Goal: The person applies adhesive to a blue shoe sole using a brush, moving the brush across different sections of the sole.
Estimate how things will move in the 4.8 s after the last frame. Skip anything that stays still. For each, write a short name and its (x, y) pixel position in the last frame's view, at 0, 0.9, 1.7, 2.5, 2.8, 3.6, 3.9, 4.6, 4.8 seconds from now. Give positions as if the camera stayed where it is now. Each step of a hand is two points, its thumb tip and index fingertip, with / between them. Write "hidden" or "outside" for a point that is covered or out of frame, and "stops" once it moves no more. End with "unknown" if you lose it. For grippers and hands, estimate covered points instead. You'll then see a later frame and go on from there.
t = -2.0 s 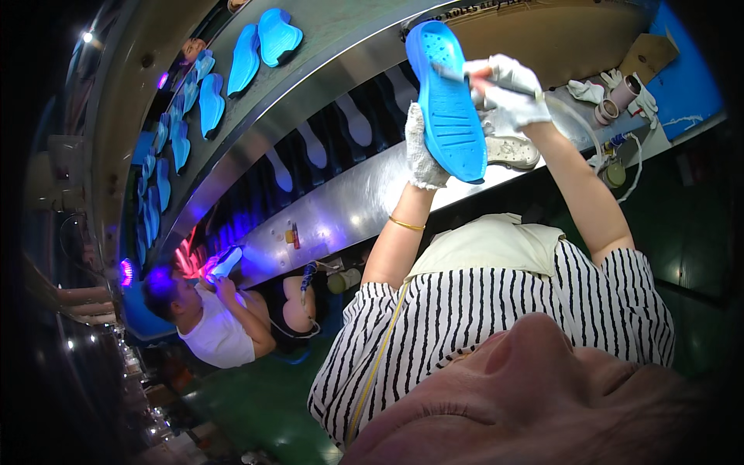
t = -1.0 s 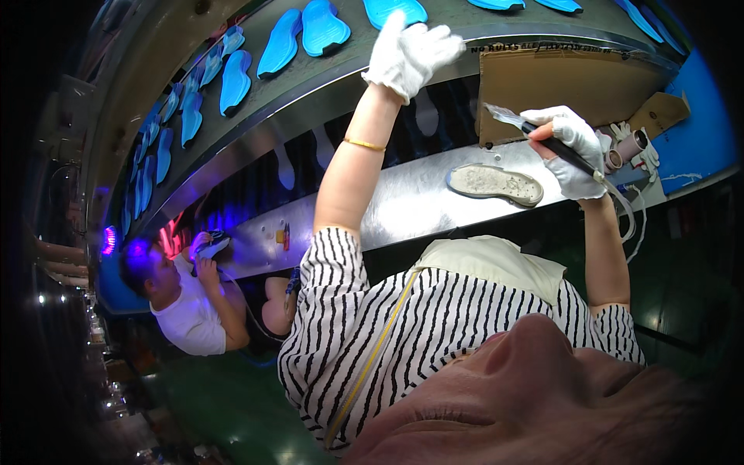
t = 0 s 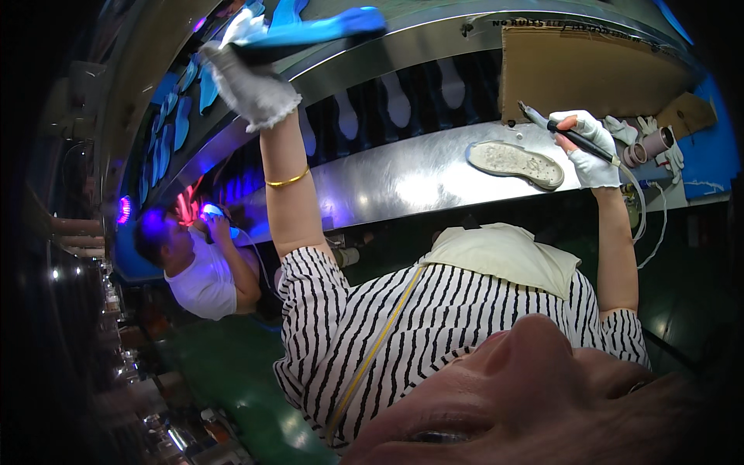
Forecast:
black-handled glue brush with tube: (567, 134) (512, 139) (531, 175) (515, 177) (522, 168) (523, 159) (527, 143) (537, 129) (528, 113)
blue shoe sole: (305, 34) (488, 162) (481, 168) (428, 101) (436, 96) (486, 121) (477, 118) (463, 141) (494, 148)
left hand: (209, 57)/(250, 36) (427, 116)/(477, 104) (445, 140)/(483, 143) (378, 122)/(457, 74) (383, 124)/(474, 81) (493, 89)/(499, 97) (487, 85)/(496, 92) (434, 112)/(474, 115) (465, 114)/(501, 117)
right hand: (556, 138)/(560, 129) (493, 141)/(499, 130) (516, 180)/(518, 172) (501, 182)/(505, 177) (512, 180)/(516, 171) (508, 176)/(508, 167) (515, 161)/(517, 153) (519, 128)/(529, 121) (511, 113)/(521, 106)

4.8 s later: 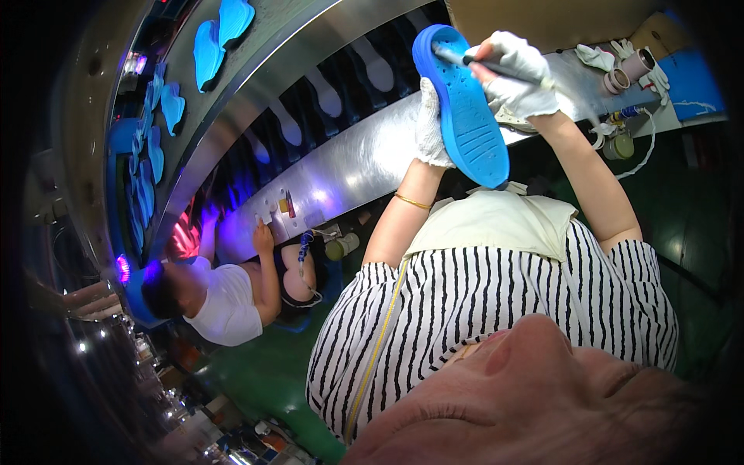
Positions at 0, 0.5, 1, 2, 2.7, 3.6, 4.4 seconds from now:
black-handled glue brush with tube: (488, 65) (492, 115) (505, 91) (500, 126) (484, 119) (500, 96) (485, 81)
blue shoe sole: (462, 107) (441, 97) (427, 82) (409, 65) (450, 65) (456, 67) (432, 70)
left hand: (422, 81)/(462, 73) (382, 79)/(438, 58) (357, 97)/(431, 52) (343, 71)/(418, 27) (397, 38)/(432, 46) (401, 45)/(451, 53) (375, 76)/(430, 55)
right hand: (469, 69)/(478, 59) (473, 125)/(471, 112) (486, 94)/(484, 90) (484, 152)/(486, 141) (473, 138)/(468, 133) (484, 111)/(481, 102) (459, 93)/(456, 88)

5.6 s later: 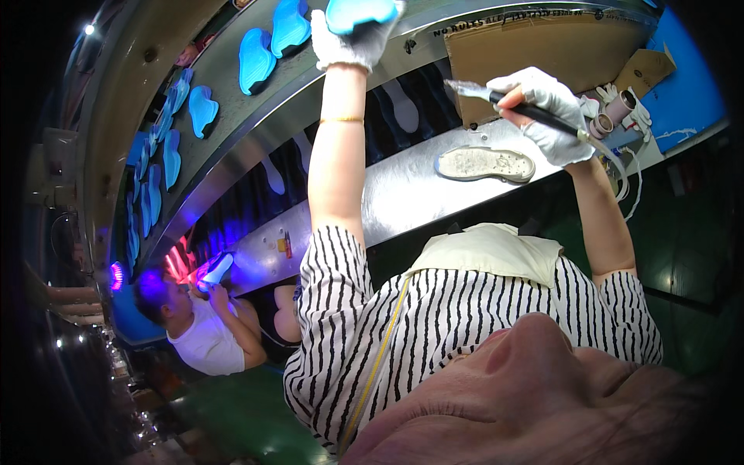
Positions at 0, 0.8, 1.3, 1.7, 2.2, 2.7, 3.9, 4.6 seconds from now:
black-handled glue brush with tube: (523, 109) (513, 123) (512, 110) (467, 143) (467, 152) (477, 210) (491, 198) (493, 192)
blue shoe sole: (256, 60) (230, 75) (279, 127) (419, 202) (444, 186) (436, 197) (398, 157) (444, 176)
left hand: (323, 14)/outside (277, 70)/(264, 62) (195, 133)/(208, 106) (349, 166)/(405, 138) (378, 157)/(427, 133) (375, 163)/(429, 144) (346, 183)/(420, 117) (413, 123)/(447, 116)
right hand: (516, 114)/(516, 106) (509, 130)/(510, 122) (506, 114)/(502, 97) (457, 148)/(464, 137) (450, 161)/(451, 148) (466, 215)/(467, 204) (483, 210)/(482, 202) (484, 213)/(481, 209)

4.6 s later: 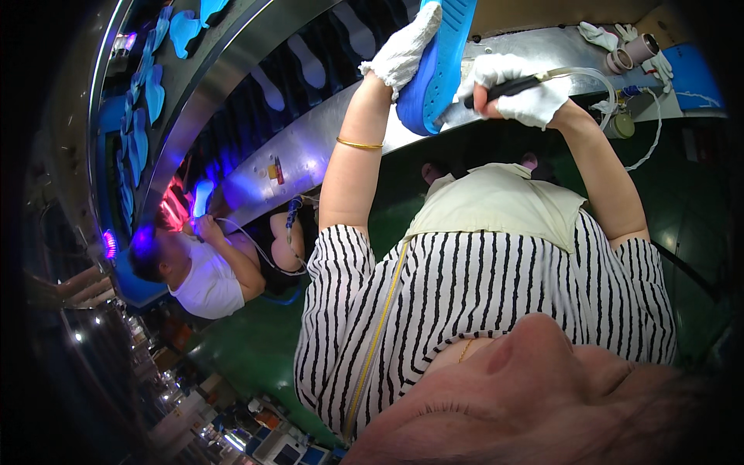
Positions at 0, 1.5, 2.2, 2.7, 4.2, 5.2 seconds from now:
black-handled glue brush with tube: (498, 91) (487, 44) (482, 63) (480, 64) (469, 91) (487, 65)
blue shoe sole: (439, 64) (440, 67) (404, 49) (393, 24) (444, 38) (432, 35)
left hand: (399, 10)/(440, 13) (390, 44)/(431, 31) (339, 44)/(401, 9) (332, 47)/outside (399, 7)/(430, 19) (375, 17)/(432, 17)
right hand: (487, 114)/(483, 109) (459, 49)/(461, 35) (462, 71)/(465, 51) (456, 75)/(461, 67) (460, 107)/(456, 101) (471, 85)/(472, 75)

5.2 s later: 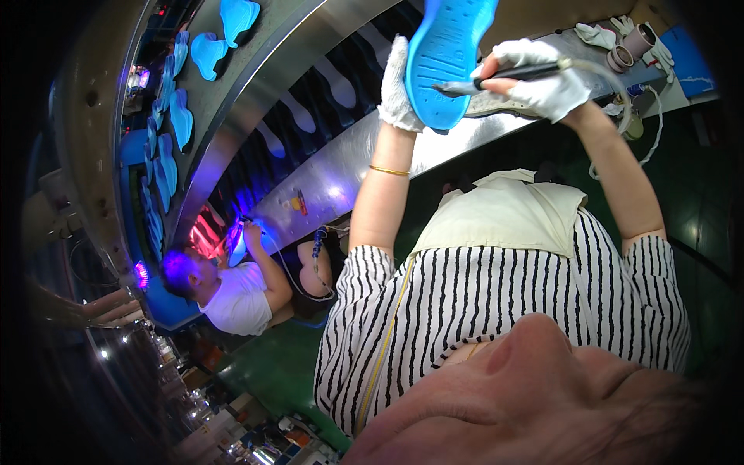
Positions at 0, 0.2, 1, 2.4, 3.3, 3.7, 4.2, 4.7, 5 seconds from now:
black-handled glue brush with tube: (502, 77) (489, 123) (460, 96) (516, 75) (521, 78) (499, 77) (455, 73) (473, 123) (506, 139)
blue shoe sole: (448, 52) (432, 53) (427, 57) outside hidden hidden hidden hidden hidden
blue shoe sole: (208, 53) (208, 53) (208, 53) (208, 53) (320, 114) (387, 158) (450, 119) (435, 124) (446, 132)
left hand: (391, 40)/(445, 34) (374, 52)/(440, 29) (386, 67)/(428, 44) outside (165, 118)/(166, 107) (288, 108)/(342, 90) (371, 94)/(414, 61) (362, 97)/(415, 66) (388, 111)/(446, 94)
right hand: (489, 99)/(489, 88) (465, 135)/(467, 128) (443, 98)/(443, 88) (495, 84)/(493, 71) (506, 83)/(507, 73) (480, 83)/(486, 68) (438, 77)/(443, 64) (460, 134)/(459, 121) (488, 147)/(491, 137)

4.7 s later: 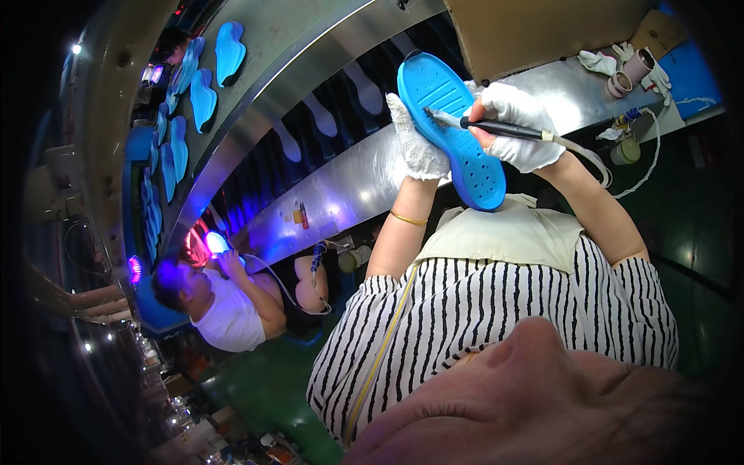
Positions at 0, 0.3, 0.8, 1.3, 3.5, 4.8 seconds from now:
black-handled glue brush with tube: (491, 126) (518, 145) (499, 150) (511, 133) (494, 108) (506, 108)
blue shoe sole: (451, 130) (461, 139) (423, 94) (392, 82) (466, 125) (431, 91)
left hand: (386, 98)/(435, 76) (409, 114)/(462, 104) (368, 110)/(447, 64) (336, 114)/(417, 43) (420, 99)/(465, 89) (366, 105)/(431, 60)
right hand: (477, 136)/(479, 123) (501, 152)/(504, 143) (488, 157)/(490, 147) (495, 147)/(496, 135) (476, 103)/(481, 92) (484, 117)/(488, 107)

